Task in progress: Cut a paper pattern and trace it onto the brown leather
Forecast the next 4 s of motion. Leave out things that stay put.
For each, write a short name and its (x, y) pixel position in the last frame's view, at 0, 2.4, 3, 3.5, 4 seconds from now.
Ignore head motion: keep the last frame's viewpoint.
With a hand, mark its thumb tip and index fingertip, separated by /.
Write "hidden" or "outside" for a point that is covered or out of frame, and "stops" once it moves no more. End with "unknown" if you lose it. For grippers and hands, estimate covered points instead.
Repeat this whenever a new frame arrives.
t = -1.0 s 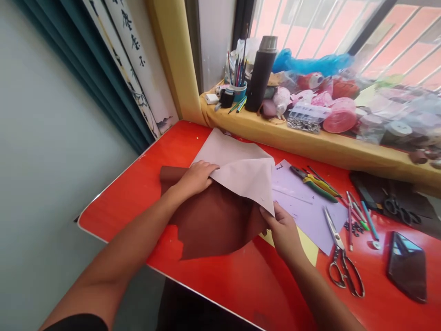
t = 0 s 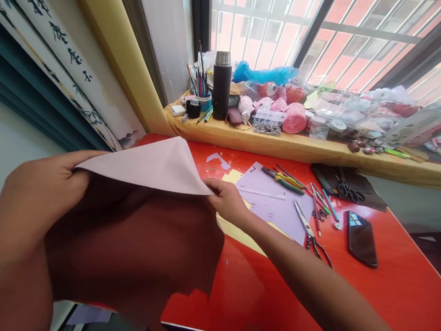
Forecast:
brown leather sheet with grey backing: (138, 230) (167, 215) (176, 211) (171, 216) (171, 221)
right hand: (207, 193)/(194, 187) (240, 225)/(241, 232) (252, 216)/(247, 216) (234, 239)/(235, 237) (277, 230)/(267, 227)

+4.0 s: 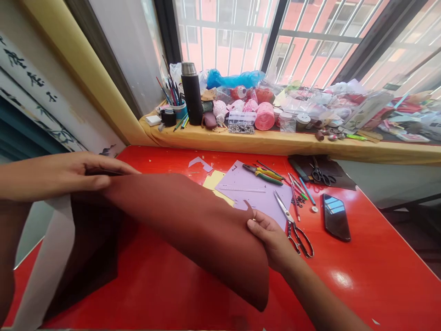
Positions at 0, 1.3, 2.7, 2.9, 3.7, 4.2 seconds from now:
brown leather sheet with grey backing: (145, 225) (176, 234) (159, 242) (162, 242) (166, 242) (168, 242)
right hand: (246, 218)/(242, 218) (254, 224)/(256, 230) (252, 225)/(256, 232) (250, 227)/(254, 233) (249, 230)/(248, 227) (250, 226)/(251, 230)

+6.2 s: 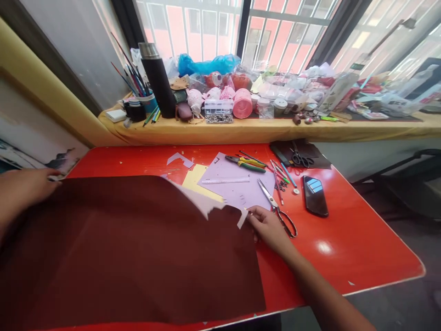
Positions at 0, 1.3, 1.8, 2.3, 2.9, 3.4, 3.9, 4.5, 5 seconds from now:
brown leather sheet with grey backing: (131, 253) (165, 254) (156, 257) (155, 257) (155, 259) (155, 261) (155, 255) (152, 256) (151, 256)
right hand: (244, 213)/(246, 218) (244, 212)/(245, 221) (243, 213)/(244, 221) (242, 212)/(240, 212) (244, 211)/(240, 209) (245, 210)/(240, 209) (241, 216)/(238, 212) (240, 219)/(244, 226) (240, 218)/(243, 225)

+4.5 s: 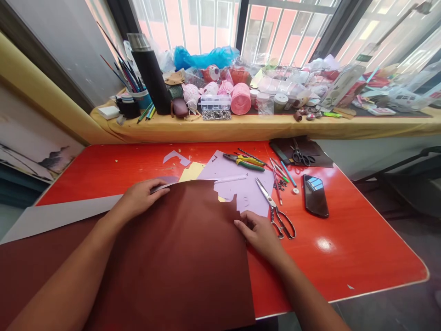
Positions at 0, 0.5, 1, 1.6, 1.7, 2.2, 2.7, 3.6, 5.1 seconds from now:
brown leather sheet with grey backing: (145, 257) (144, 257) (142, 259) (141, 263) (142, 263) (146, 263) (156, 253) (151, 251) (143, 245)
purple paper pattern cutout: (242, 201) (242, 201) (242, 201) (242, 201) (242, 201) (242, 201) (242, 201) (247, 203) (210, 195)
left hand: (169, 188)/(168, 188) (127, 196)/(129, 195) (131, 197)/(128, 199) (137, 196)/(133, 201) (135, 198)/(130, 204) (146, 200)/(139, 204) (162, 192)/(159, 195) (171, 187)/(170, 190) (205, 205)/(211, 197)
right hand: (237, 220)/(240, 227) (237, 218)/(240, 226) (236, 218)/(238, 226) (236, 218)/(238, 225) (236, 218)/(238, 225) (239, 218)/(242, 226) (249, 209)/(247, 214) (246, 194)/(249, 199) (219, 188)/(219, 193)

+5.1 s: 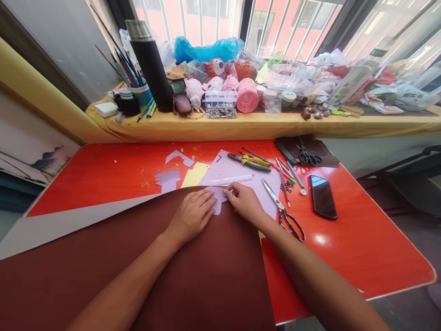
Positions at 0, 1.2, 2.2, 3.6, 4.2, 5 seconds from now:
right hand: (226, 191)/(226, 196) (223, 213)/(216, 200) (224, 213)/(216, 201) (220, 216)/(214, 202) stops

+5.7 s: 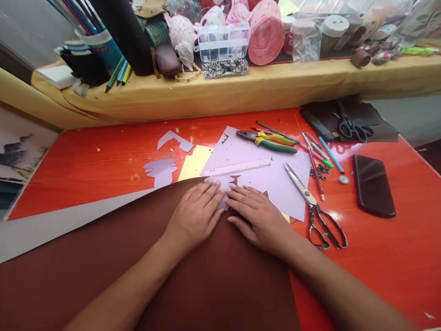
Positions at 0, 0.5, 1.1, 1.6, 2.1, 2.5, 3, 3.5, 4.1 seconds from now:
right hand: (231, 215)/(222, 201) (230, 216)/(222, 203) (232, 214)/(224, 202) (234, 212)/(223, 206) (235, 212)/(224, 206) (235, 209)/(223, 201) (236, 208)/(226, 202) (239, 207)/(227, 202) (232, 213)/(222, 207)

